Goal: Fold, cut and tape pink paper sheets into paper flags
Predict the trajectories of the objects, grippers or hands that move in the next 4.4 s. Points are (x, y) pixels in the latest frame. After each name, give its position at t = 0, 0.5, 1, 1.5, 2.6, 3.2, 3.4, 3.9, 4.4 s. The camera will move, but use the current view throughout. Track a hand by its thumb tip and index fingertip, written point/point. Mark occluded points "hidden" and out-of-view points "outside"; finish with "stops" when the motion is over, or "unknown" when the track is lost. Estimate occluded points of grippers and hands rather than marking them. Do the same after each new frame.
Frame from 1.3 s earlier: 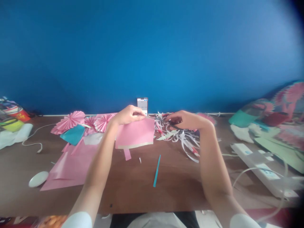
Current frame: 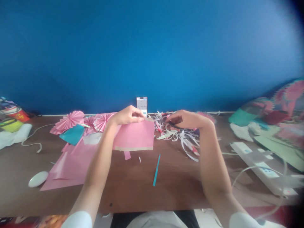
pink sheet with taped edges: (134, 136) (134, 135) (134, 136) (133, 136) (133, 136) (134, 136) (137, 135) (139, 133) (141, 129)
left hand: (143, 120)/(144, 120) (142, 121)/(142, 123) (142, 121)/(141, 123) (142, 121)/(141, 123) (142, 121)/(141, 123) (143, 122)/(142, 124) (144, 120)/(142, 122) (144, 117)/(149, 113) (144, 112)/(148, 108)
right hand: (172, 128)/(165, 125) (172, 130)/(165, 127) (173, 129)/(166, 126) (173, 129)/(167, 126) (174, 130)/(165, 127) (173, 128)/(165, 126) (172, 125)/(165, 122) (169, 120)/(168, 114) (171, 123)/(170, 122)

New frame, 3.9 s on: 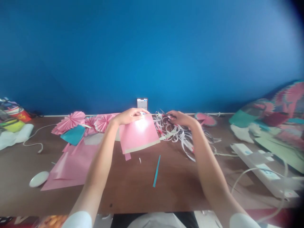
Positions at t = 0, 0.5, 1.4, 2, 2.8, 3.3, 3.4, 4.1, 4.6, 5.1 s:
pink sheet with taped edges: (139, 134) (141, 129) (152, 121) (148, 119) (150, 116) (153, 107) (153, 106) (153, 106) (159, 105) (153, 113)
plain pink sheet: hidden hidden (131, 131) (131, 131) (131, 131) (131, 131) (131, 131) (133, 130) (124, 120) (120, 103)
pale green paper sheet: hidden (118, 132) (118, 132) (118, 132) (116, 130) (102, 131) stops
pink paper offcut strip: (128, 157) (128, 157) (128, 157) (128, 157) (128, 157) (128, 157) (128, 157) (128, 157) (131, 128) (121, 148)
left hand: (144, 118)/(149, 114) (144, 113)/(148, 109) (140, 114)/(142, 113) (137, 114)/(135, 116) (125, 123)/(121, 121) unknown
right hand: (169, 121)/(167, 115) (171, 123)/(170, 123) (165, 114)/(169, 116) (163, 118)/(163, 118) (165, 117)/(164, 116) (169, 112)/(168, 110) (170, 112)/(169, 109) (171, 111)/(169, 109) (175, 109)/(175, 106) (170, 110)/(170, 108)

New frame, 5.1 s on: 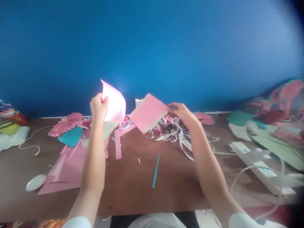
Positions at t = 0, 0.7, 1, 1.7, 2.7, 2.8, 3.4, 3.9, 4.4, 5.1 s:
pink sheet with taped edges: (149, 113) (120, 130) stops
plain pink sheet: (113, 104) (123, 97) (133, 108) (136, 135) (151, 150) (153, 150) (169, 158) (158, 138) (152, 138) (145, 138)
left hand: (107, 99)/(104, 104) (119, 96)/(111, 102) (131, 106)/(129, 111) (138, 131)/(137, 133) (153, 151)/(152, 151) (154, 150)/(153, 151) (164, 161)/(165, 166) (152, 133)/(152, 138) unknown
right hand: (167, 110)/(167, 108) (142, 132)/(140, 134) (154, 117)/(153, 118) (164, 127)/(163, 129) (177, 124)/(177, 124) (178, 125)/(178, 124) (177, 120)/(176, 119) (177, 105)/(178, 104) (181, 106)/(182, 104) (182, 103)/(183, 102)

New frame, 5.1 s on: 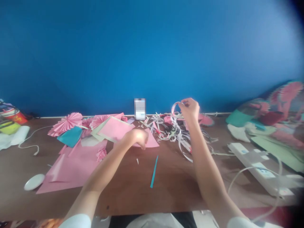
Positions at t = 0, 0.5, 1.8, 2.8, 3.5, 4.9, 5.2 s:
plain pink sheet: (144, 139) (139, 145) stops
roll of white tape: (178, 111) (171, 114) (164, 116) (164, 117) (164, 115) (160, 114) (160, 115)
left hand: (145, 150)/(146, 145) (165, 127)/(165, 119) (152, 119)/(150, 109) (150, 132)/(149, 132) (149, 117)/(151, 120) (154, 115)/(155, 107) (152, 114)/(156, 110)
right hand: (181, 105)/(181, 103) (171, 107)/(171, 105) (166, 110)/(166, 109) (166, 110)/(166, 109) (168, 109)/(168, 108) (161, 112)/(161, 114) (160, 113)/(161, 115)

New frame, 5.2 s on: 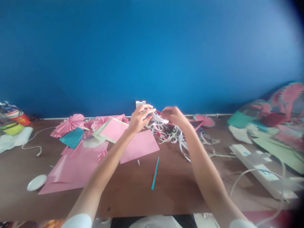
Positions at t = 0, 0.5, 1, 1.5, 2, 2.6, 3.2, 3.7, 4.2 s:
roll of white tape: (160, 116) (161, 120) (161, 120) (157, 118) (153, 123) (151, 122) (147, 124) (146, 122) (144, 126)
left hand: (152, 116)/(156, 111) (154, 120)/(159, 116) (159, 125)/(158, 124) (156, 115)/(153, 119) (153, 112)/(149, 120) (150, 112)/(150, 118) (150, 112)/(149, 122) (149, 114)/(152, 117) (149, 114)/(148, 118)
right hand: (160, 114)/(161, 116) (160, 116)/(161, 118) (162, 115)/(162, 117) (160, 111)/(158, 110) (157, 120)/(154, 118) (155, 116)/(151, 115) (153, 118)/(151, 119) (164, 111)/(163, 110) (150, 125)/(147, 119)

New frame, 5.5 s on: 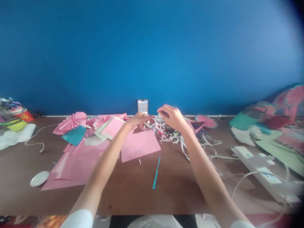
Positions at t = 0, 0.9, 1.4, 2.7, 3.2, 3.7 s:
roll of white tape: (149, 122) (149, 114) (152, 119) hidden hidden hidden
left hand: (154, 117)/(150, 123) (149, 114)/(153, 114) (151, 113)/(151, 116) (142, 135)/(139, 128) (144, 139)/(141, 133) (137, 136)/(139, 132)
right hand: (162, 113)/(157, 113) (153, 117)/(155, 121) (154, 117)/(157, 118) (160, 114)/(160, 119) (158, 116)/(161, 122) (159, 115)/(159, 119)

